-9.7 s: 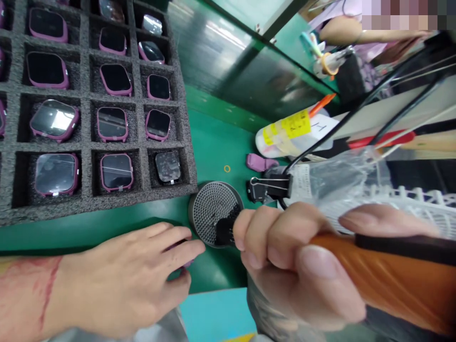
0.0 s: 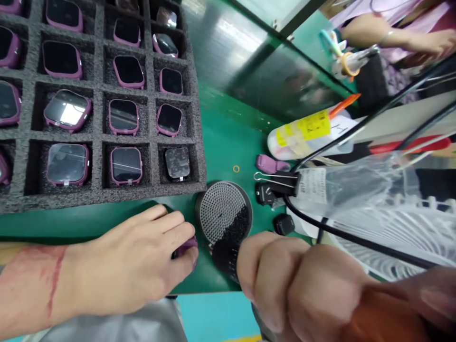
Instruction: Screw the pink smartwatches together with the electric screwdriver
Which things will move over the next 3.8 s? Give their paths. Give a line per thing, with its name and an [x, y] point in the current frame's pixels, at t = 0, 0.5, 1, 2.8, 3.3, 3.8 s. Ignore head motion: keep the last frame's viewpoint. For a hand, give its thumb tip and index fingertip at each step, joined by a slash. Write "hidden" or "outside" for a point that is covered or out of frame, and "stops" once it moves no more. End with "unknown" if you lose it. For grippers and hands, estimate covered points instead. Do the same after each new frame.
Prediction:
pink smartwatch: [185, 249] [189, 248] [190, 256] hidden hidden [191, 259]
left hand: [182, 262]/[188, 254] [188, 258]/[182, 269] [179, 265]/[186, 265] [186, 260]/[181, 257] [188, 263]/[171, 272] [182, 268]/[181, 268]

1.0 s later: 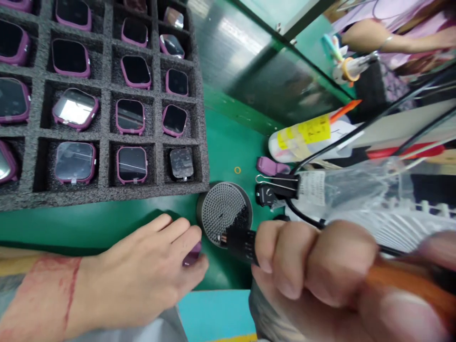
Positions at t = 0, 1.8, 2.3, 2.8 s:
left hand: [181, 263]/[188, 263] [188, 259]/[183, 256] [189, 262]/[173, 270] [183, 266]/[183, 266]

